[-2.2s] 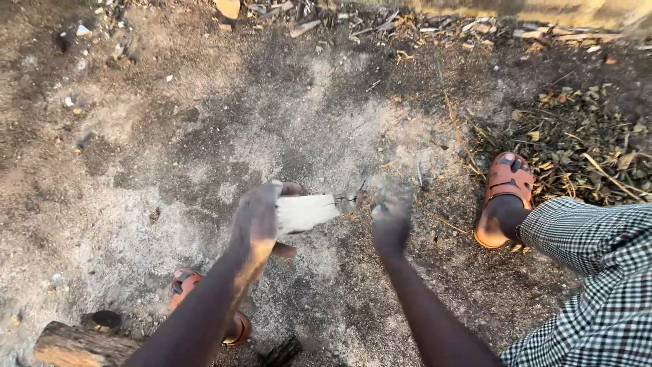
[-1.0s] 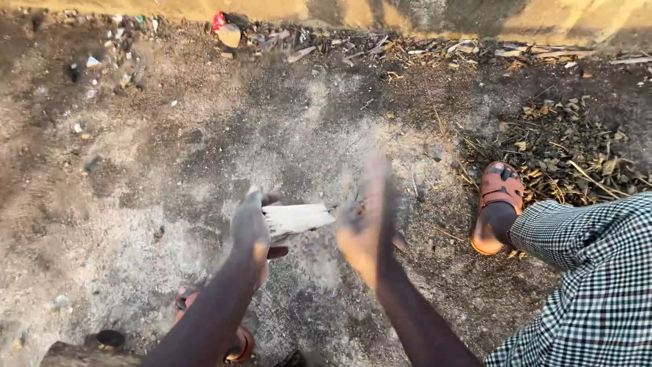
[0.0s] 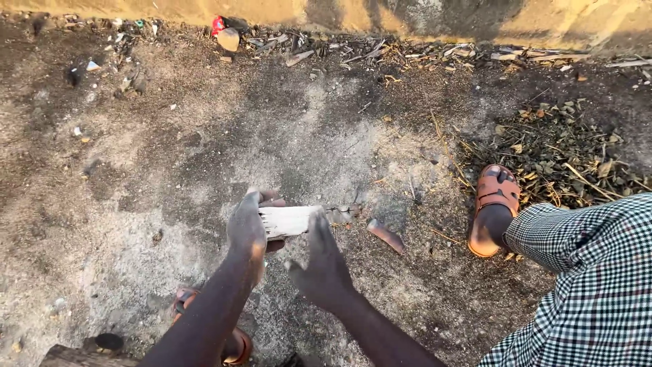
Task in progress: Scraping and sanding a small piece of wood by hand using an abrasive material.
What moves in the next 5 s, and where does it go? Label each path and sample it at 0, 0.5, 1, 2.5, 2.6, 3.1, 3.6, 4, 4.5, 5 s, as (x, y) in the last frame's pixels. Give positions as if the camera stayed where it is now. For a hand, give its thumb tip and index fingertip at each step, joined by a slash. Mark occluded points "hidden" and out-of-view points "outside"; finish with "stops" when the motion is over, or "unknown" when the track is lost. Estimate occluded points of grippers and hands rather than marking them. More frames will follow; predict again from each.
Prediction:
small pale piece of wood with a jagged end: (292, 220) (295, 217) (296, 217) (308, 222) (307, 223) (308, 218) (316, 233) (310, 233) (302, 232) (308, 229)
small piece of grey-green sandpaper: (388, 225) (388, 225) (388, 225) (387, 219) (385, 220) (376, 217) (343, 256) (325, 270) (323, 259) (322, 265)
left hand: (251, 193)/(273, 197) (261, 189)/(284, 196) (248, 180)/(287, 183) (280, 199)/(295, 196) (277, 199)/(296, 195) (282, 196)/(296, 195) (290, 205)/(308, 193) (280, 213)/(295, 205) (279, 212)/(295, 212) (280, 210)/(298, 210)
right hand: (289, 265)/(319, 214) (284, 281)/(309, 215) (305, 256)/(319, 197) (378, 229)/(381, 225) (375, 228)/(375, 218) (370, 228)/(374, 218) (332, 270)/(326, 236) (319, 265)/(304, 245) (309, 262)/(298, 237) (314, 269)/(304, 238)

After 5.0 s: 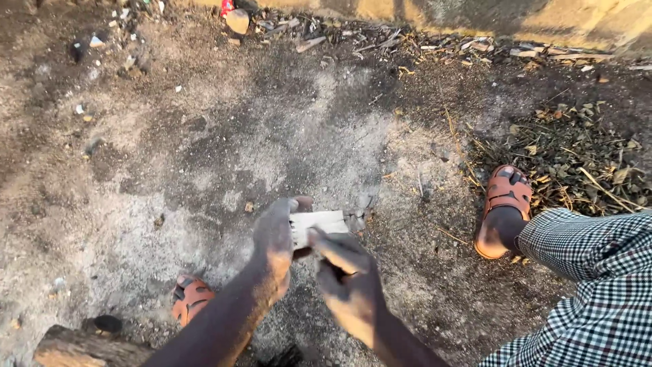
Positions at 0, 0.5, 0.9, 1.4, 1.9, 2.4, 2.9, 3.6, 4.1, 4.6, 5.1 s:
small pale piece of wood with a jagged end: (318, 224) (316, 225) (316, 223) (315, 219) (312, 220) (301, 220) (237, 221) (159, 195) (98, 204) (149, 206) (162, 168)
small piece of grey-green sandpaper: (331, 263) (348, 244) (345, 246) (325, 257) (341, 233) (312, 239) (276, 220) (177, 221) (120, 206) (153, 205) (152, 190)
left hand: (290, 204)/(308, 204) (289, 206)/(305, 204) (289, 199)/(307, 202) (285, 200)/(300, 198) (286, 196)/(304, 197) (278, 200)/(299, 196) (197, 203)/(224, 186) (96, 196)/(128, 162) (17, 200)/(64, 169) (104, 199)/(135, 191) (109, 172)/(129, 155)
right hand: (323, 266)/(314, 233) (332, 247)/(320, 224) (333, 242)/(324, 219) (313, 254)/(302, 233) (336, 231)/(326, 213) (309, 250)/(300, 229) (266, 225)/(256, 206) (178, 225)/(145, 204) (121, 199)/(67, 194) (144, 208)/(125, 201) (162, 195)/(137, 182)

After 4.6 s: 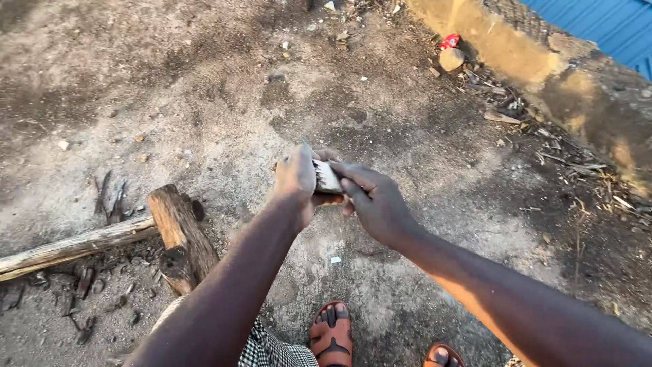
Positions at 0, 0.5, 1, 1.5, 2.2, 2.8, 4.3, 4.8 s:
small pale piece of wood with a jagged end: (328, 177) (366, 162) (367, 157) (362, 155) (355, 123) (351, 85) (356, 79) (377, 123)
small piece of grey-green sandpaper: (347, 188) (363, 180) (386, 175) (373, 172) (373, 116) (354, 83) (367, 73) (388, 112)
left hand: (307, 150)/(327, 158) (335, 138)/(351, 134) (334, 136)/(349, 131) (320, 132)/(340, 123) (332, 98)/(351, 94) (312, 83)/(328, 73) (343, 99)/(336, 91) (375, 141)/(359, 134)
right hand: (340, 185)/(328, 167) (368, 189)/(356, 165) (370, 178)/(358, 164) (371, 177)/(362, 151) (375, 119)/(365, 105) (362, 86)/(349, 76) (375, 65)/(354, 78) (397, 103)/(380, 120)

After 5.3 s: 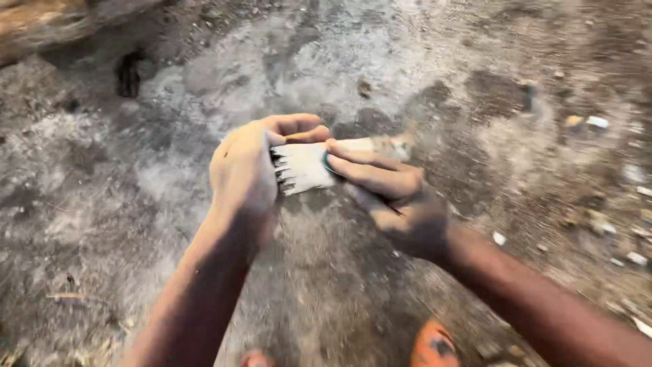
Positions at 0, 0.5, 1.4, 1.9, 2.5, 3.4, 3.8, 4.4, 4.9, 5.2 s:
small pale piece of wood with a jagged end: (320, 163) (295, 140) (293, 219) (283, 327) (351, 347) (302, 352) outside outside outside outside
small piece of grey-green sandpaper: (335, 168) (319, 146) (315, 226) (310, 354) outside outside outside outside outside outside
left hand: (274, 138)/(310, 119) (264, 109)/(300, 94) (254, 184)/(294, 168) (231, 315)/(271, 279) (337, 333)/(345, 317) (280, 331)/(303, 312) (259, 364)/(293, 339) (238, 363)/(281, 328) outside/(288, 323) outside/(285, 315)
right hand: (351, 186)/(333, 160) (331, 160)/(314, 143) (327, 247)/(306, 217) (310, 365)/(284, 341) outside outside outside outside outside outside

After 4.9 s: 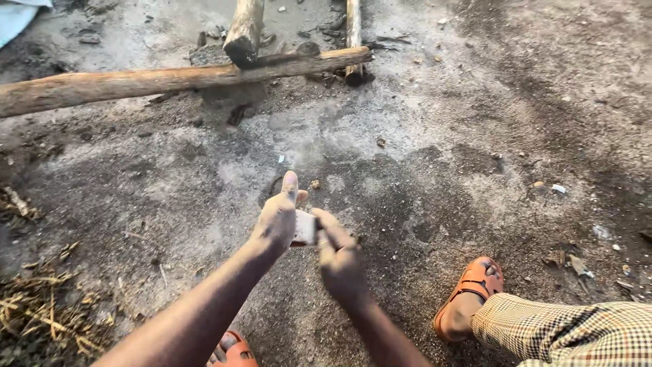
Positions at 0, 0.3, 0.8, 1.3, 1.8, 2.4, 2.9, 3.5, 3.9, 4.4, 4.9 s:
small pale piece of wood with a jagged end: (307, 228) (307, 230) (314, 224) (306, 221) (318, 220) (313, 219) stops
small piece of grey-green sandpaper: (321, 229) (322, 229) (296, 229) (320, 233) hidden hidden hidden hidden hidden hidden hidden
left hand: (287, 177)/(305, 197) (284, 174)/(304, 196) (275, 172)/(295, 191) (284, 192)/(297, 189) (290, 193)/(308, 190) (271, 186)/(296, 189) (262, 188)/(288, 192) (268, 191)/(288, 192) (267, 190)/(288, 192) (270, 186)/(291, 188) (272, 186)/(290, 190)
right hand: (324, 231)/(318, 210) (322, 233)/(317, 211) (302, 242)/(297, 220) (324, 252)/(314, 224) (303, 244)/(300, 218) (318, 245)/(314, 224) (304, 246)/(297, 221) (311, 245)/(306, 222) (321, 245)/(318, 225) (314, 251)/(308, 231) (329, 246)/(320, 230)

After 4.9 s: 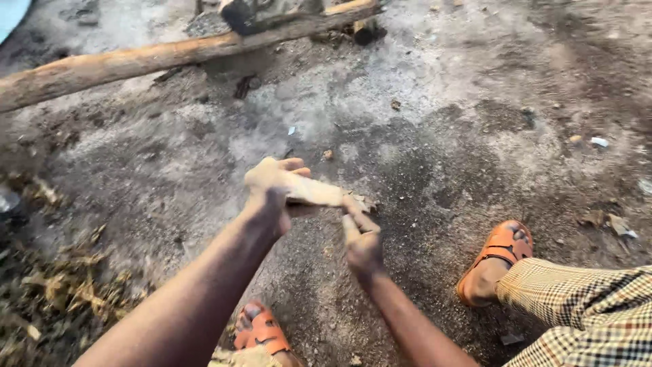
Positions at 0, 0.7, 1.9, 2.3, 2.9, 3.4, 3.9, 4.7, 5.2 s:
left hand: (279, 159)/(299, 163) (287, 158)/(313, 162) (301, 159)/(323, 156) (297, 153)/(308, 151) (310, 141)/(323, 163) (289, 127)/(320, 163) (282, 130)/(319, 162) (294, 136)/(323, 182) (295, 137)/(321, 179)
right hand: (343, 218)/(333, 202) (339, 208)/(334, 193) (319, 204)/(309, 183) (310, 203)/(301, 183) (336, 197)/(328, 179) (320, 200)/(312, 180) (339, 197)/(336, 179) (322, 186)/(312, 164) (331, 187)/(320, 169)

